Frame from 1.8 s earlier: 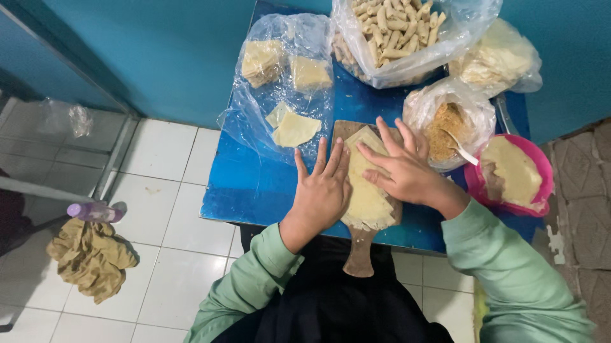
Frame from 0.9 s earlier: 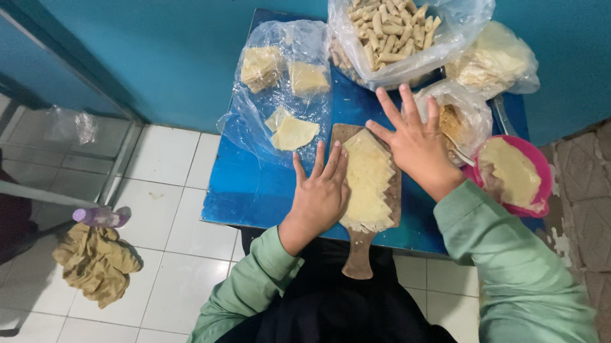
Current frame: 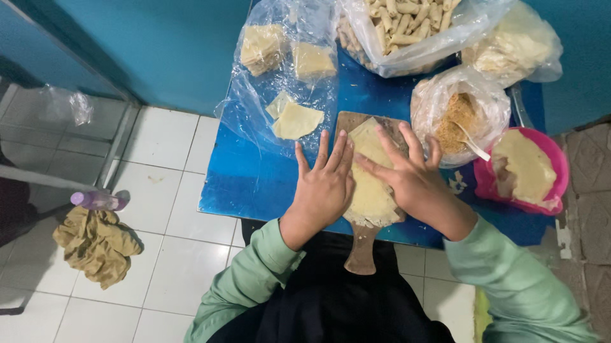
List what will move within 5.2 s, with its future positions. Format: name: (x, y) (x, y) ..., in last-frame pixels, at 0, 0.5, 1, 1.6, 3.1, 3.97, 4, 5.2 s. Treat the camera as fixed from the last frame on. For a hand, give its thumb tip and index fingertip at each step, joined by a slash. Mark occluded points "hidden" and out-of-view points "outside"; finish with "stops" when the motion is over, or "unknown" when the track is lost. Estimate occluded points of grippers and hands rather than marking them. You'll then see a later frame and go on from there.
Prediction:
small white plastic spoon: (474, 145) (474, 145) (474, 145) (474, 145) (474, 145) (474, 145) (474, 145) (485, 134)
left hand: (349, 177)/(348, 141) (348, 178)/(347, 142) (349, 175)/(349, 139) (346, 197)/(344, 163) (345, 198)/(343, 162) (344, 199)/(342, 164) (344, 199)/(342, 164) (342, 193)/(340, 161)
right hand: (395, 171)/(362, 155) (390, 167)/(360, 154) (413, 156)/(393, 137) (417, 210)/(387, 190) (414, 125)/(391, 118) (417, 226)/(378, 214) (415, 224)/(378, 208) (468, 132)/(471, 124)

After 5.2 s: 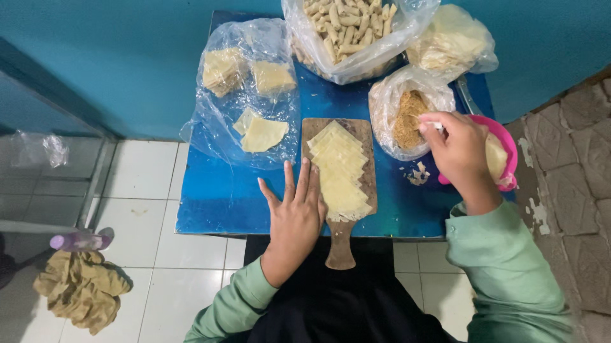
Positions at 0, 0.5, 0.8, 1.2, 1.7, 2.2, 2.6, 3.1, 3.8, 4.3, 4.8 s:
small white plastic spoon: (432, 125) (415, 99) (443, 102) (441, 107) (444, 108) (375, 176) (354, 191) (351, 198) (426, 137) stops
left hand: (318, 198)/(311, 167) (319, 190)/(311, 161) (320, 190)/(312, 160) (321, 191)/(312, 161) (321, 190)/(311, 159) (321, 190)/(312, 162) (319, 189)/(316, 171) (321, 200)/(313, 194) (321, 200)/(315, 194) (334, 202)/(329, 195) (336, 200)/(336, 190)
right hand: (424, 126)/(426, 118) (422, 105)/(416, 104) (452, 95)/(447, 97) (460, 96)/(451, 96) (474, 98)/(465, 99) (406, 167)/(396, 166) (377, 205)/(367, 199) (379, 219)/(363, 211) (411, 170)/(410, 151) (362, 202)/(368, 195) (360, 200)/(371, 182)

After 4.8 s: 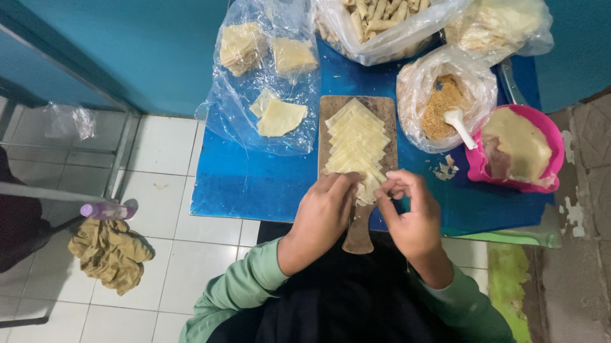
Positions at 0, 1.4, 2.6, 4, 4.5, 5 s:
thin pale yellow pastry wrapper: (367, 188) (361, 182) (357, 168) (355, 152) (352, 162) (348, 189)
left hand: (354, 190)/(355, 180) (354, 181)/(350, 175) (348, 176)/(350, 169) (349, 179)/(342, 163) (346, 194)/(333, 186) (353, 206)/(351, 187)
right hand: (380, 192)/(393, 174) (364, 182)/(372, 181) (363, 173)/(365, 170) (369, 161)/(363, 139) (372, 171)/(370, 167) (362, 196)/(363, 189)

